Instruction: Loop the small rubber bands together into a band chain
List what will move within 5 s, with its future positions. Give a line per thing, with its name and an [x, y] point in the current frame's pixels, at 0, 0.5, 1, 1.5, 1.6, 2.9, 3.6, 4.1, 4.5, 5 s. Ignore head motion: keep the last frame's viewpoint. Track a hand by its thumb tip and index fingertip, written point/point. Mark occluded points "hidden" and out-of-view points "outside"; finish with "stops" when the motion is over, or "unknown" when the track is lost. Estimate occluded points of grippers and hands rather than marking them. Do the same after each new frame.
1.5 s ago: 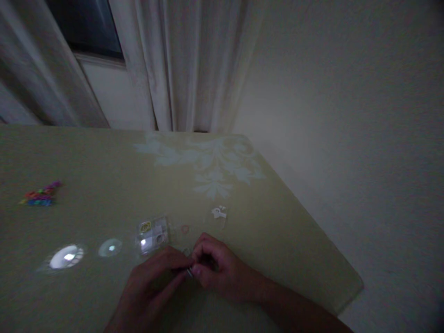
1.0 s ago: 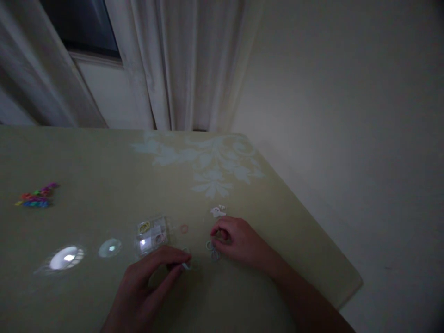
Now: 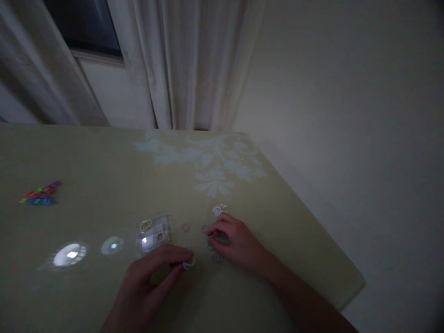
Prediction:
bunch of pale blue rubber bands: [188, 265] [185, 267] [192, 270] [189, 264] [189, 265] [194, 274] [183, 257] [189, 268] [192, 267] [184, 263]
pale blue rubber band: [216, 256] [216, 256] [216, 256] [216, 256] [214, 255] [200, 269] hidden hidden hidden hidden
left hand: [183, 261]/[191, 259] [182, 262]/[192, 256] [185, 267]/[197, 262] [185, 264]/[191, 261] [184, 265]/[190, 262] [188, 270]/[199, 268] [178, 258]/[185, 253] [180, 263]/[194, 263] [184, 266]/[193, 265] [181, 264]/[183, 265]
right hand: [211, 241]/[208, 238] [211, 244]/[209, 242] [198, 267]/[197, 263] [220, 252]/[216, 250] [219, 257]/[216, 253] [198, 272]/[201, 267] [199, 267]/[197, 260] [203, 265]/[202, 260] [201, 250]/[202, 252] [212, 245]/[210, 244]

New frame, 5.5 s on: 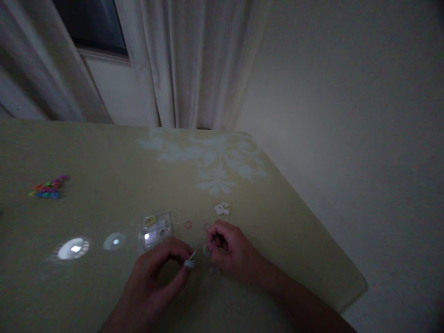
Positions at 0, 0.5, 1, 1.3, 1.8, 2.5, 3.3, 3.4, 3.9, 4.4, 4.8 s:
bunch of pale blue rubber bands: [189, 263] [190, 263] [195, 271] [196, 270] [175, 251] [189, 260] [165, 244] [174, 248] [190, 254] hidden hidden
light green rubber band: [190, 246] [190, 246] [190, 246] [190, 246] [192, 250] [196, 256] hidden hidden hidden hidden hidden
light green rubber band: [207, 250] [203, 258] [201, 265] [198, 269] hidden hidden hidden hidden hidden hidden hidden
left hand: [187, 261]/[190, 263] [190, 261]/[199, 258] [185, 266]/[201, 265] [186, 266]/[199, 261] [174, 251]/[177, 247] [183, 257]/[191, 249] [162, 244]/[166, 238] [170, 248]/[178, 243] [185, 251]/[195, 245] [165, 217]/[162, 212] [155, 222]/[153, 217]
right hand: [210, 249]/[211, 248] [204, 257]/[206, 254] [202, 265]/[203, 261] [197, 267]/[199, 264] [191, 257]/[192, 252] [199, 259]/[199, 262] [186, 260]/[188, 255] [191, 255]/[191, 254] [195, 252]/[198, 253] [206, 217]/[208, 219] [207, 216]/[209, 219]

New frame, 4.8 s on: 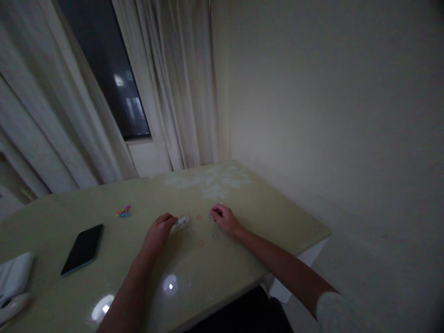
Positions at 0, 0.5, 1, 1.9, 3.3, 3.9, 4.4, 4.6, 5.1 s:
left hand: [179, 224]/[177, 222] [182, 227]/[182, 221] [198, 234]/[196, 233] [195, 234]/[194, 233] [197, 227]/[195, 222] [196, 225]/[195, 221] [194, 226]/[194, 224] [194, 226]/[193, 223] [197, 229]/[196, 226]
right hand: [210, 213]/[211, 216] [208, 219]/[209, 220] [212, 239]/[212, 236] [211, 213]/[208, 212] [210, 214]/[207, 216] [198, 221]/[197, 224] [197, 222]/[197, 224] stops

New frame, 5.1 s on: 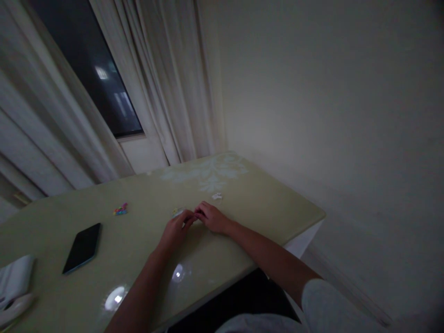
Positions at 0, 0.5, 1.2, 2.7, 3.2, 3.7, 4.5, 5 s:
clear plastic box: [178, 213] [178, 213] [178, 213] [178, 213] [178, 213] [178, 213] [178, 213] [190, 222]
clear lid with white sticker: [216, 197] [216, 197] [216, 197] [216, 197] [216, 197] [216, 197] [215, 198] [200, 216]
left hand: [196, 219]/[195, 217] [195, 217]/[193, 215] [190, 212]/[189, 210] [184, 210]/[183, 209] [195, 215]/[194, 212] [176, 206]/[174, 205] [178, 209]/[175, 202] [196, 228]/[192, 207]
right hand: [194, 216]/[195, 216] [194, 215]/[193, 216] [199, 233]/[199, 230] [198, 215]/[198, 215] [193, 211]/[196, 216] [195, 208]/[197, 210] [210, 204]/[212, 193] [194, 229]/[192, 215]

